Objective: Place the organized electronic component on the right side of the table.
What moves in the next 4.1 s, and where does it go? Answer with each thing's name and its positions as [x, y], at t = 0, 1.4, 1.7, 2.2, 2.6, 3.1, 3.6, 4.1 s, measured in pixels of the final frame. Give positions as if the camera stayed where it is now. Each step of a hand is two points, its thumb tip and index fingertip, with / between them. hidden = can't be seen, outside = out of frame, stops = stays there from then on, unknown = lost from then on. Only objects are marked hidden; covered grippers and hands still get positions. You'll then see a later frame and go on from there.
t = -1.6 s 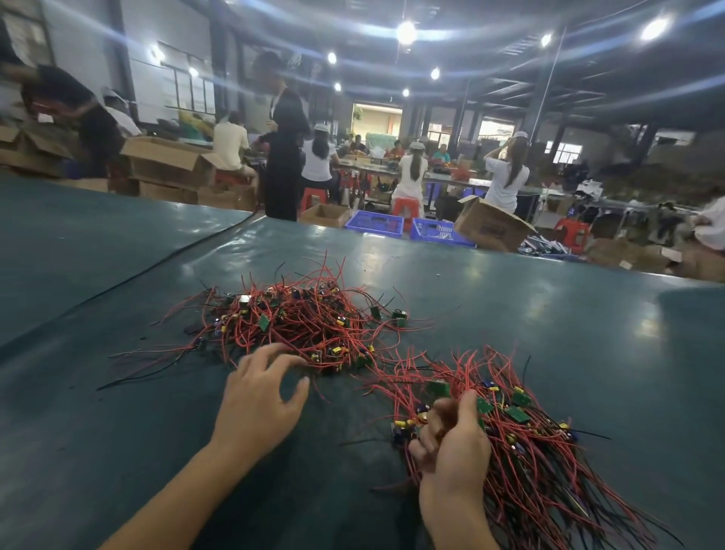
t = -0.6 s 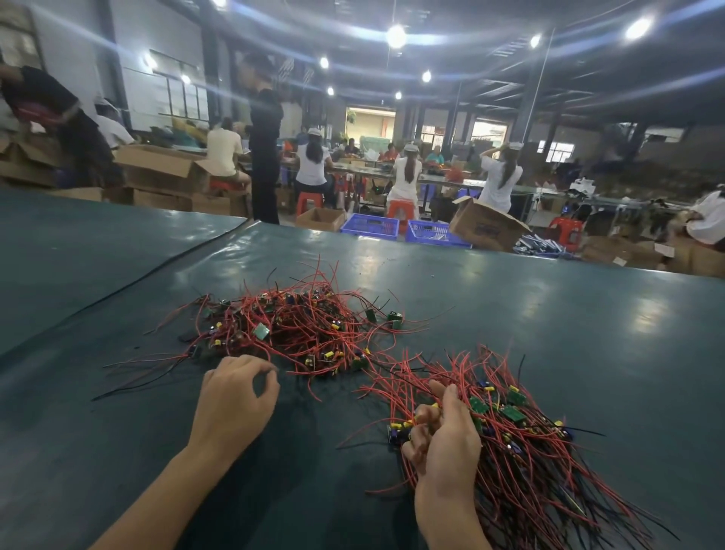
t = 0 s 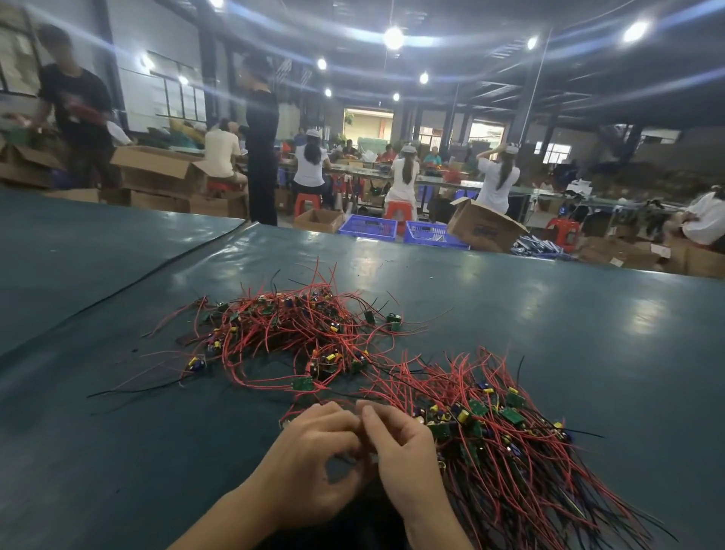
small green circuit board with red and black wires: [358, 429] [319, 434] [316, 416] [338, 413] [346, 414] [362, 417] [361, 419] [347, 419]
left hand: [368, 459]/[361, 462] [353, 449]/[347, 417] [335, 397]/[335, 409] [336, 392]/[343, 358] [351, 403]/[334, 406] [361, 407]/[367, 437] [377, 402]/[369, 451] [366, 394]/[358, 449]
right hand: [360, 409]/[347, 411] [408, 389]/[394, 395] [401, 388]/[399, 385] [343, 414]/[342, 405] [350, 409]/[343, 411] [372, 398]/[359, 411] [376, 395]/[355, 414] [430, 383]/[409, 395]

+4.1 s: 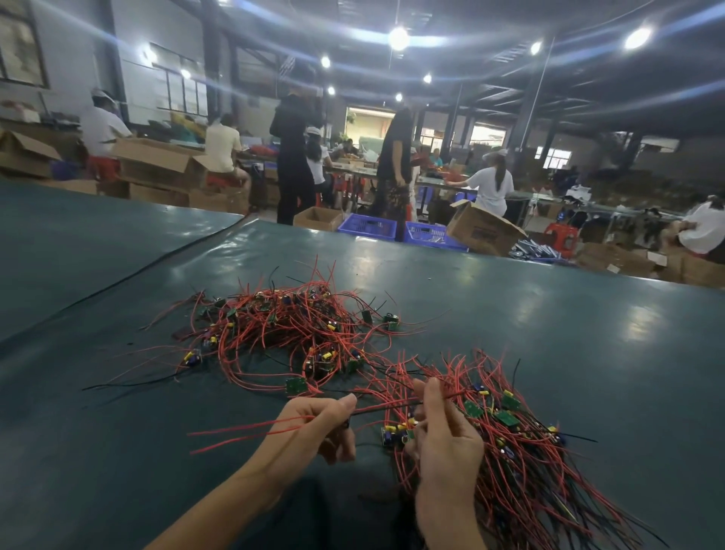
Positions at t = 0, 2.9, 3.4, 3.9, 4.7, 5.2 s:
small green circuit board with red and black wires: [342, 417] [354, 402] [352, 405] [346, 396] [361, 416] [437, 416]
left hand: [362, 393]/[352, 448] [364, 398]/[362, 442] [351, 393]/[352, 419] [347, 389]/[351, 415] [346, 389]/[345, 437] [309, 404]/[299, 372]
right hand: [426, 383]/[404, 395] [364, 399]/[357, 407] [372, 393]/[362, 406] [397, 386]/[376, 401] [376, 390]/[344, 453] [461, 388]/[416, 388]

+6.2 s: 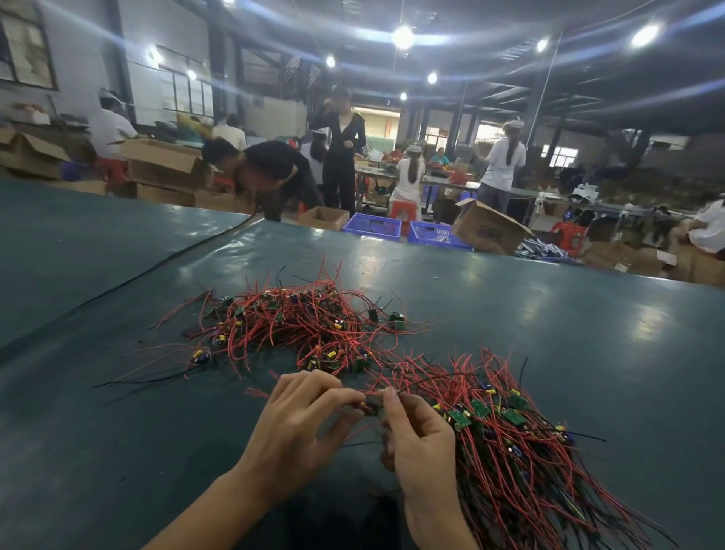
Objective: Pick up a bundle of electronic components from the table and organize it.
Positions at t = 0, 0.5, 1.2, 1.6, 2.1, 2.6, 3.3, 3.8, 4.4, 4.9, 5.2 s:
small green circuit board with red and black wires: [372, 404] [366, 408] [374, 420] [377, 409] [350, 408] [335, 410] [342, 410] [321, 377] [354, 419] [364, 405] [354, 408]
left hand: [358, 408]/[358, 394] [355, 402]/[357, 398] [365, 415]/[357, 414] [368, 395]/[375, 414] [369, 407]/[366, 421] [360, 398]/[348, 426] [367, 399]/[355, 428] [325, 363]/[328, 396] [357, 381]/[365, 434] unknown
right hand: [383, 389]/[371, 401] [384, 393]/[364, 403] [389, 394]/[375, 411] [412, 385]/[392, 409] [366, 402]/[362, 405] [363, 396]/[344, 406] [372, 390]/[355, 396] [435, 377]/[404, 382] [362, 400]/[345, 414] [381, 395]/[369, 409] [376, 390]/[361, 392]

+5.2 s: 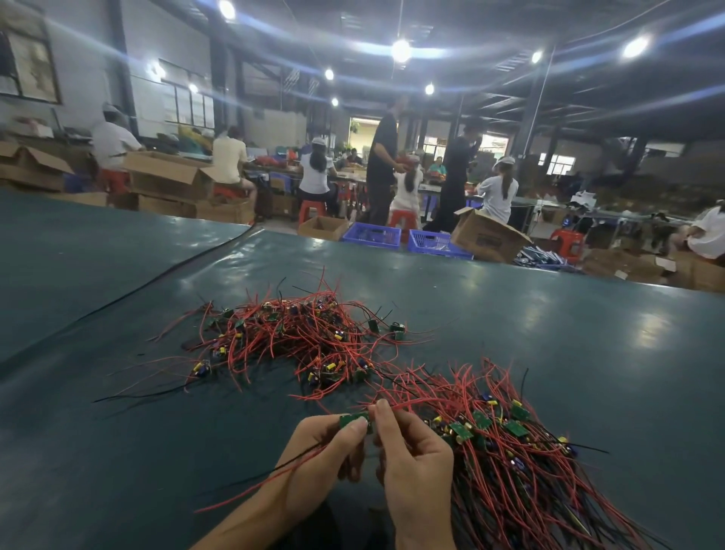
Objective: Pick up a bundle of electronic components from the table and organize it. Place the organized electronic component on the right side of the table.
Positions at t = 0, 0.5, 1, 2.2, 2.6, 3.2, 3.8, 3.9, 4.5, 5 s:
small green circuit board with red and black wires: [355, 422] [350, 412] [354, 421] [462, 431] stops
small green circuit board with red and black wires: [314, 378] [314, 378] [314, 378] [316, 404] [357, 443] [363, 428] [375, 423] [372, 424] [366, 424] [369, 430]
left hand: [582, 486]/[571, 513] [357, 407]/[352, 459] [369, 418]/[345, 466] [328, 406]/[330, 409] [362, 422]/[368, 413] [357, 423]/[365, 406] [363, 420]/[361, 392] [361, 415]/[367, 393] [362, 410]/[371, 403] [371, 423]/[390, 392]
right hand: [376, 404]/[361, 406] [435, 390]/[414, 397] [437, 387]/[408, 398] [422, 394]/[408, 401] [340, 433]/[327, 442] [371, 414]/[357, 417] [422, 394]/[389, 391] [419, 395]/[384, 396] [368, 412]/[356, 410] [363, 417]/[354, 416]

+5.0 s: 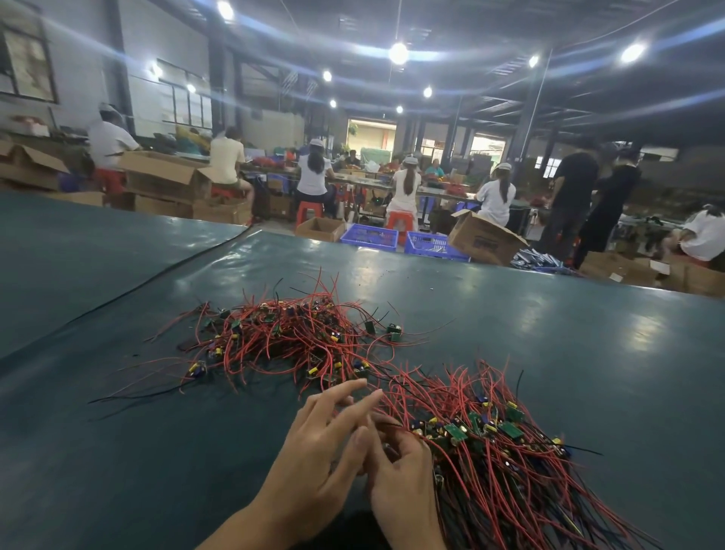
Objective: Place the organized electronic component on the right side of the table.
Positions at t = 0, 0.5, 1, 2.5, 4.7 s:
small green circuit board with red and black wires: [365, 431] [365, 419] [362, 432] [338, 397] hidden
left hand: [367, 424]/[386, 393] [358, 400]/[380, 437] [367, 424]/[363, 414] [346, 400]/[353, 424] unknown
right hand: [358, 419]/[349, 417] [380, 403]/[351, 404] [364, 412]/[345, 426] [420, 396]/[388, 423] unknown

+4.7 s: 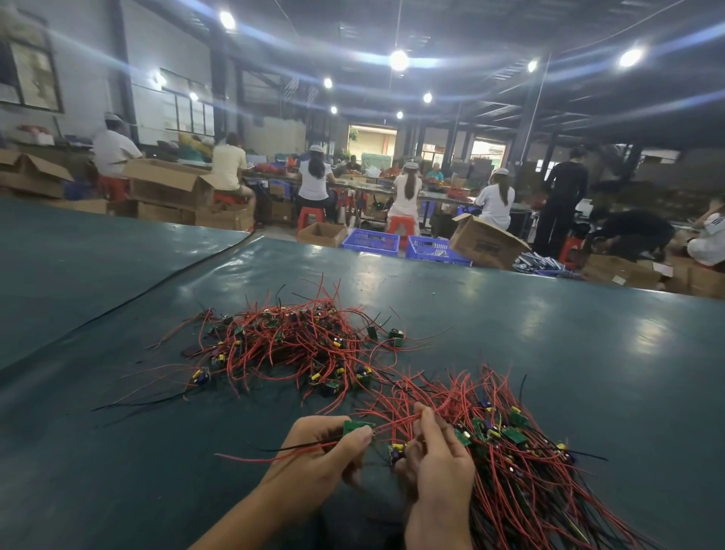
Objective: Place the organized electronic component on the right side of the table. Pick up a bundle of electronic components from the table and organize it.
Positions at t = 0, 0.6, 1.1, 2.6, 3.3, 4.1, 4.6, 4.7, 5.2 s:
small green circuit board with red and black wires: hidden [356, 433] [353, 425] [457, 421] stops
small circuit board with yellow transformer and red and black wires: hidden hidden hidden [352, 415] [312, 403] [319, 392] [337, 417] [341, 418] [357, 434]

